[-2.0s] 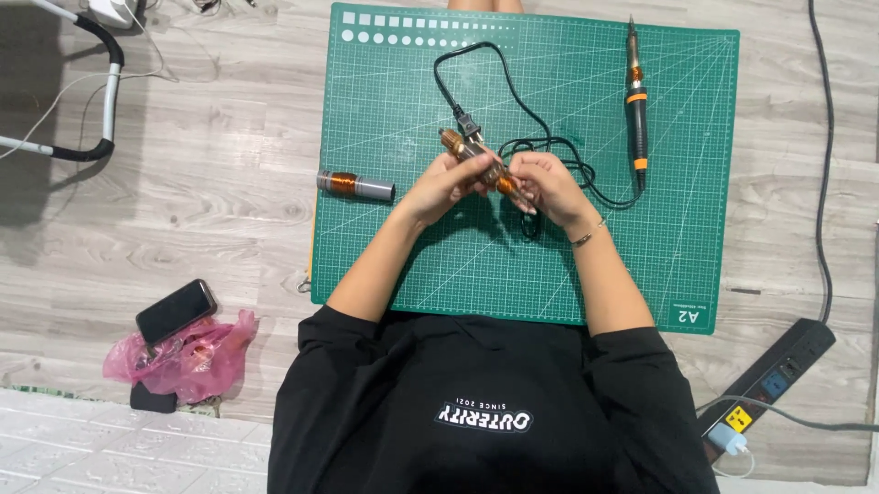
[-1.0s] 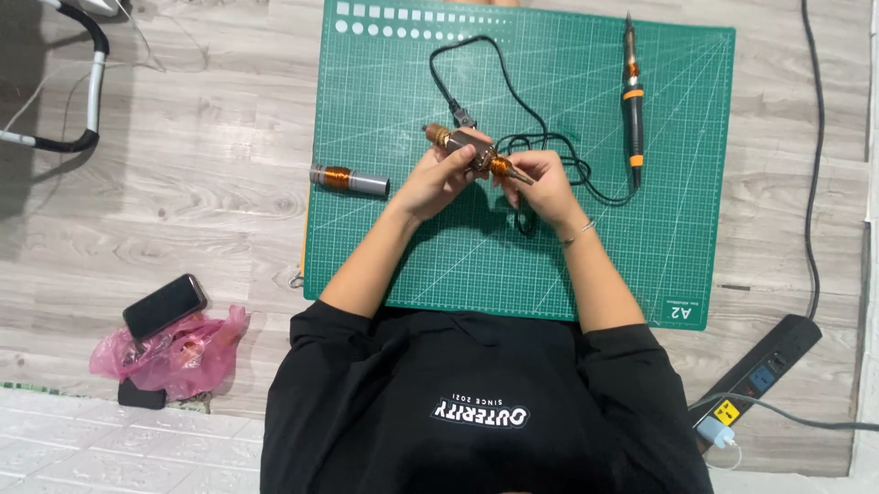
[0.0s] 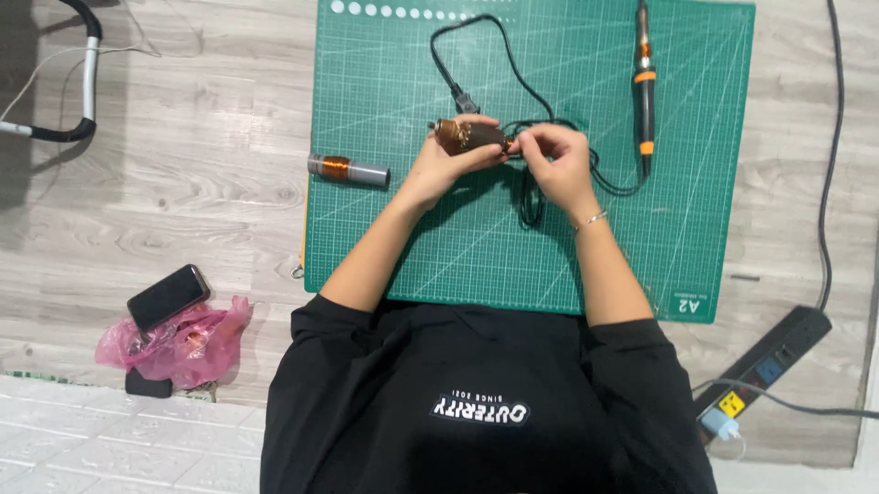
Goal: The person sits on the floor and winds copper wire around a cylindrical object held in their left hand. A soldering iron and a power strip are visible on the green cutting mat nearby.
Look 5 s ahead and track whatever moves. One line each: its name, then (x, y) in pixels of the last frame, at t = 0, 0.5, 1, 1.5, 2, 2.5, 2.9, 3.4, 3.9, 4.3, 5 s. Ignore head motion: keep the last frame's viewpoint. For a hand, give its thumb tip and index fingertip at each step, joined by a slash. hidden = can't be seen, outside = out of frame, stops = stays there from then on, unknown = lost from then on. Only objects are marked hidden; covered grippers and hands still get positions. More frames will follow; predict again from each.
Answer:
motor armature with copper winding: (474, 136) (465, 130) (474, 142) (473, 150) (463, 138) (454, 132) (450, 140) (460, 133) (460, 129) (465, 129) (459, 123)
left hand: (501, 158)/(496, 128) (481, 133)/(477, 108) (474, 137)/(483, 134) (486, 153)/(483, 150) (486, 142)/(477, 128) (473, 136)/(464, 126) (470, 142)/(463, 130) (479, 138)/(475, 126) (481, 137)/(473, 120) (490, 140)/(481, 118) (483, 129)/(473, 109)
right hand: (519, 140)/(514, 153) (506, 147)/(495, 158) (518, 142)/(515, 160) (508, 155)/(509, 163) (499, 225)/(508, 197) (563, 466)/(543, 449) outside/(546, 469) (570, 493)/outside (654, 233)/(627, 217) (521, 129)/(521, 118) (499, 125)/(493, 131)

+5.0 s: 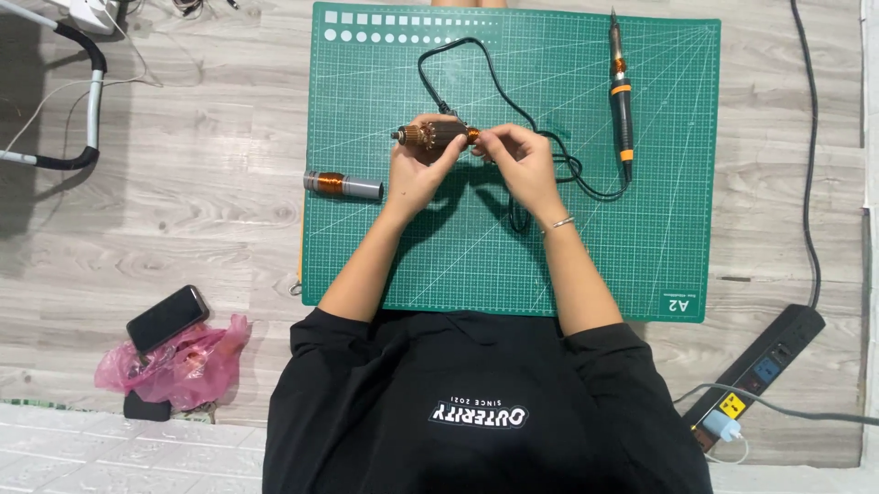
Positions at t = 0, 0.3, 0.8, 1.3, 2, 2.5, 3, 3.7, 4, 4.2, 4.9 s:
motor armature with copper winding: (442, 134) (441, 134) (440, 133) (455, 152) (439, 135) (407, 119) (409, 118) (393, 107) (388, 102) (381, 81) (405, 112)
left hand: (466, 139)/(455, 120) (464, 137)/(452, 116) (440, 129)/(460, 122) (467, 154)/(469, 147) (447, 130)/(447, 127) (410, 112)/(424, 113) (412, 111)/(423, 109) (399, 100)/(407, 98) (396, 94)/(399, 89) (388, 75)/(391, 71) (411, 106)/(414, 95)
right hand: (481, 135)/(476, 141) (474, 139)/(467, 150) (474, 147)/(477, 163) (498, 150)/(499, 165) (477, 157)/(472, 171) (602, 202)/(590, 199) (677, 201)/(667, 198) (733, 170)/(726, 172) (794, 149)/(790, 150) (796, 154)/(786, 162) (726, 171)/(739, 149)

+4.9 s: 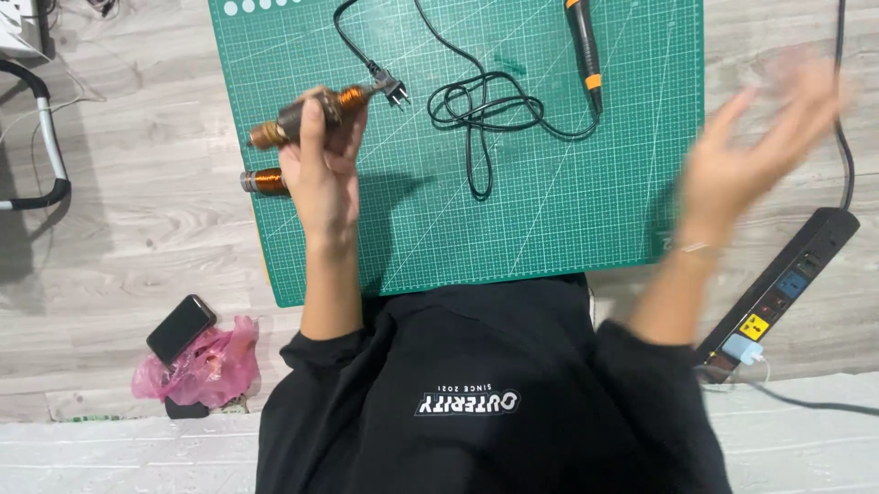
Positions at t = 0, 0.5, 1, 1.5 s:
motor armature with copper winding: (310, 117) (314, 178) (254, 204) (228, 207)
left hand: (310, 111)/(320, 91) (310, 178)/(319, 155) (232, 207)/(246, 178) (206, 224)/(220, 180)
right hand: (730, 105)/(742, 77) (565, 153)/(553, 108) (580, 273)/(541, 233) (553, 298)/(546, 261)

